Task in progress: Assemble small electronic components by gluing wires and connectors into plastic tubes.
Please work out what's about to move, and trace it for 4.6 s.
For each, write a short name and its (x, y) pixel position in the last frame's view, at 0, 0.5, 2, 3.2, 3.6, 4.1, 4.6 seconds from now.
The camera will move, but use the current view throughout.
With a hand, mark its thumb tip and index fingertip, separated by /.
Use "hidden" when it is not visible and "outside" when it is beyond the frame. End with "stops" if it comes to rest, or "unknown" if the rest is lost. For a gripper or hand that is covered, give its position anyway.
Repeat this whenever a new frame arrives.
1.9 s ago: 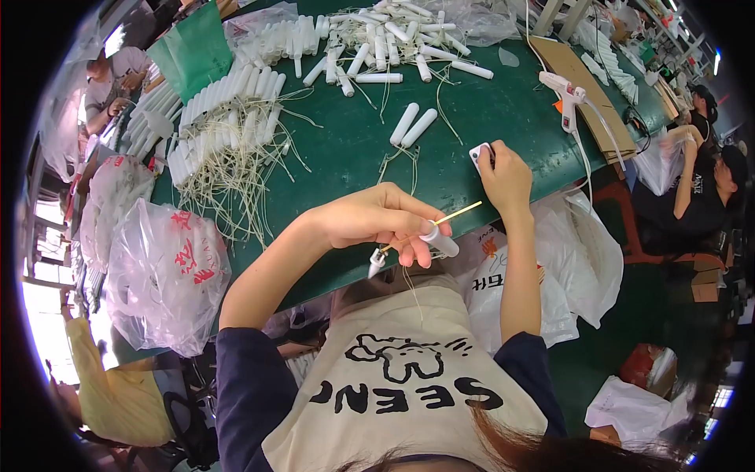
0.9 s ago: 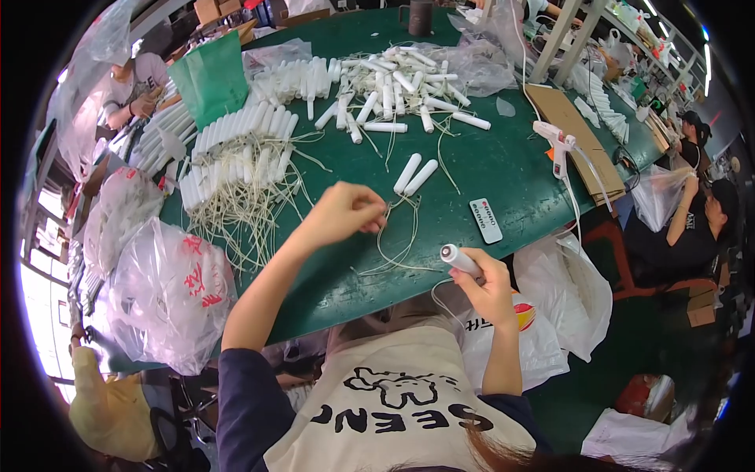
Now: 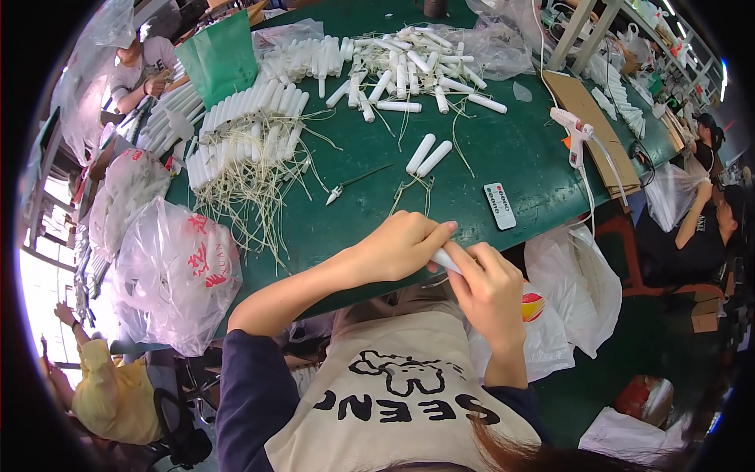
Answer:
small yellow-handled screwdriver: hidden hidden (282, 87) hidden hidden (413, 189) (433, 242)
white plastic tube with wire: (447, 260) (453, 255) (294, 90) hidden hidden hidden hidden
white plastic tube with wire: (421, 153) (421, 153) (421, 153) (421, 153) (425, 152) (468, 173) (491, 266)
left hand: (456, 225)/(441, 258) (442, 223)/(427, 269) (299, 85)/(278, 107) (388, 122)/(368, 123) (421, 162)/(406, 162) (449, 204)/(435, 202) (434, 222)/(445, 213)
right hand: (457, 267)/(449, 243) (470, 261)/(455, 240) (464, 232)/(461, 222) (457, 246)/(459, 237) (449, 251)/(453, 245) (481, 252)/(470, 226) (492, 280)/(477, 258)

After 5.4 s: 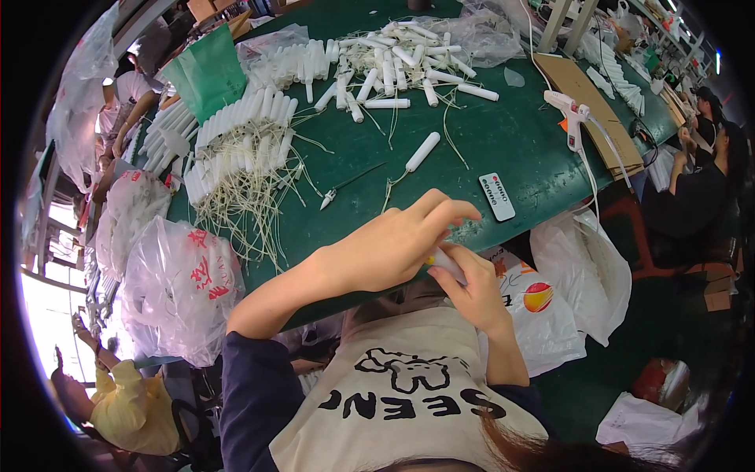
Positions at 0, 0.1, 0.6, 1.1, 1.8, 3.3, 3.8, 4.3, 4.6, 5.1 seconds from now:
small remote control: (497, 196) (497, 196) (497, 196) (497, 196) (497, 196) (499, 236) (489, 202) (491, 173) (492, 184) (492, 184)
flame-shaped test bulb on a thin stick: (348, 183) (348, 183) (348, 183) (363, 174) (391, 267) (420, 280) (419, 278) (420, 272) (418, 253) (383, 204)
white plastic tube with wire: (447, 264) (449, 264) (439, 278) (431, 267) (449, 265) (440, 281) (439, 280) (439, 275) (436, 258) (461, 251)
left hand: (435, 239)/(469, 216) (436, 228)/(467, 202) (433, 249)/(453, 221) (355, 179)/(350, 175) (440, 252)/(440, 248) (438, 276)/(448, 282) (436, 274)/(446, 280) (434, 268)/(444, 273) (428, 249)/(439, 256) (379, 199)/(382, 201)
right hand: (434, 270)/(435, 248) (435, 268)/(436, 245) (421, 277)/(420, 254) (421, 274)/(421, 251) (435, 271)/(445, 248) (501, 216)/(494, 228) (493, 180)/(488, 200) (493, 168)/(504, 169) (481, 187)/(486, 180) (456, 263)/(453, 247)

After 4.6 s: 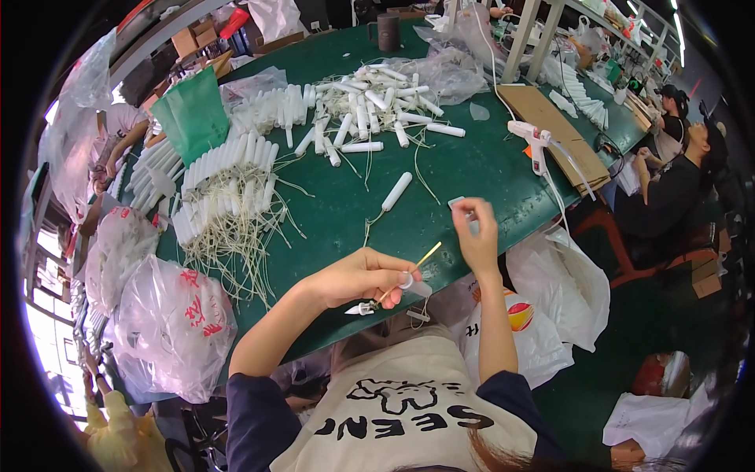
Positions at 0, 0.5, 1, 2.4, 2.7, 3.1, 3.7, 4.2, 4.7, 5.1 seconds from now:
flame-shaped test bulb on a thin stick: (399, 282) (363, 240) hidden (328, 227) stops
small yellow-handled screwdriver: hidden hidden hidden (400, 259) (392, 275) hidden hidden hidden hidden hidden
white plastic tube with wire: (415, 284) (440, 278) (437, 273) (462, 271) (421, 286) (273, 182) hidden hidden hidden hidden
left hand: (408, 278)/(419, 284) (361, 236)/(363, 238) (361, 218)/(357, 214) (419, 258)/(422, 267) (421, 294)/(425, 281) (289, 170)/(267, 195) (239, 132)/(221, 153) (206, 153)/(184, 180) (178, 191)/(174, 208) (182, 220)/(177, 225)
right hand: (453, 218)/(457, 211) (436, 290)/(432, 275) (437, 283)/(437, 267) (463, 280)/(464, 264) (424, 314)/(431, 282) (457, 284)/(453, 273) (460, 277)/(458, 271) stops

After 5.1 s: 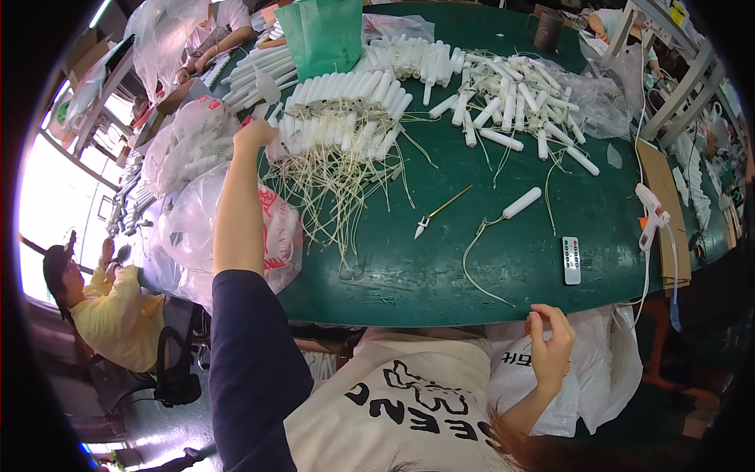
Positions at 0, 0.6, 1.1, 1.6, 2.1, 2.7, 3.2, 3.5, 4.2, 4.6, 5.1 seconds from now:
white plastic tube with wire: (501, 139) (501, 139) (501, 139) (501, 139) (472, 81) (497, 104) (528, 135) (547, 174) (543, 186) (558, 199) (557, 195)
white plastic tube with wire: (486, 112) (486, 112) (486, 112) (486, 112) (500, 136) (478, 145) (526, 211) (525, 215) (554, 242) (548, 244) (557, 247)
left hand: (275, 132)/(267, 136) (270, 127)/(259, 128) (451, 114)/(426, 115) (469, 138)/(445, 137) (455, 69)/(432, 78) (466, 84)/(453, 105) (479, 96)/(480, 133) (499, 124)/(494, 162) (505, 160)/(487, 162) (504, 152)/(494, 163) (490, 136)/(483, 165)
right hand: (537, 315)/(537, 310) (536, 317)/(535, 311) (532, 310)/(532, 305) (537, 319)/(540, 314) (534, 322)/(535, 317) (534, 326)/(536, 321) (522, 243)/(548, 219) (506, 225)/(519, 213) (543, 233)/(553, 225) (537, 237)/(551, 229) (541, 240)/(555, 230)

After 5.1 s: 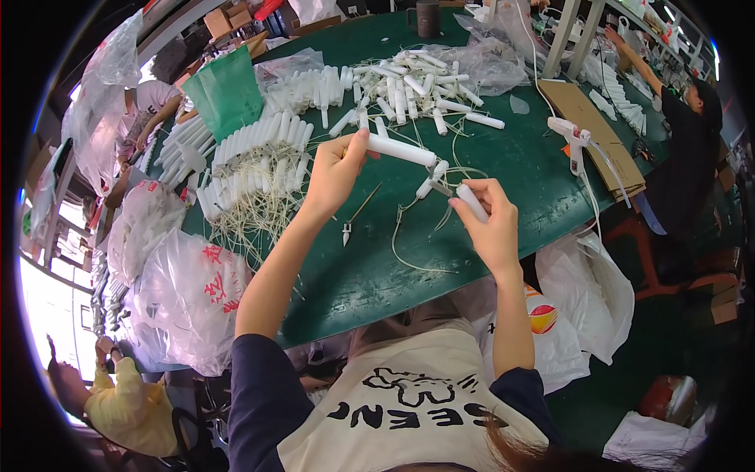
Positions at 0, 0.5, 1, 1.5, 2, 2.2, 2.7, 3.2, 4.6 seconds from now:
small yellow-handled screwdriver: hidden hidden hidden (343, 143) (437, 237) (444, 245) hidden hidden hidden
white plastic tube with wire: (401, 150) (389, 175) (374, 109) (374, 136) stops
white plastic tube with wire: (473, 203) (511, 200) (565, 259) (577, 320) (458, 278) (461, 274) (457, 280) (447, 277) (443, 284)
left hand: (366, 132)/(375, 159) (361, 146)/(363, 172) (359, 113)/(366, 123) (357, 138)/(358, 143) (434, 224)/(443, 194) (443, 233)/(456, 201) (456, 250)/(457, 216) (439, 220)/(440, 198) (361, 201)/(357, 199)
right hand: (453, 203)/(464, 189) (506, 177)/(514, 173) (584, 259)/(584, 226) (543, 342)/(537, 317) (455, 297)/(453, 288) (458, 293)/(455, 285) (450, 290)/(450, 278) (445, 294)/(445, 283) (440, 298)/(440, 292)

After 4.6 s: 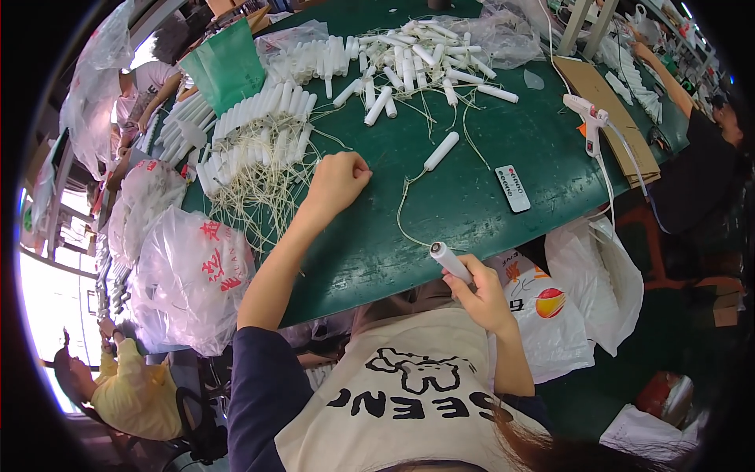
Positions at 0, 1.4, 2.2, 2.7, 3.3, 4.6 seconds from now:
small remote control: (512, 189) (513, 184) (530, 216) (529, 222) (534, 248) (526, 178)
flame-shaped test bulb on a thin stick: hidden (429, 285) (430, 289) (430, 289) hidden (408, 265)
white plastic tube with wire: (451, 263) (447, 287) (445, 291) (444, 291) hidden (458, 253)
left hand: (366, 174)/(362, 171) (432, 284)/(447, 290) stops
right hand: (447, 278)/(447, 272) (505, 183)/(525, 178) (517, 216)/(519, 200) (531, 198)/(523, 217) (524, 228)/(527, 246) (449, 274)/(447, 252)

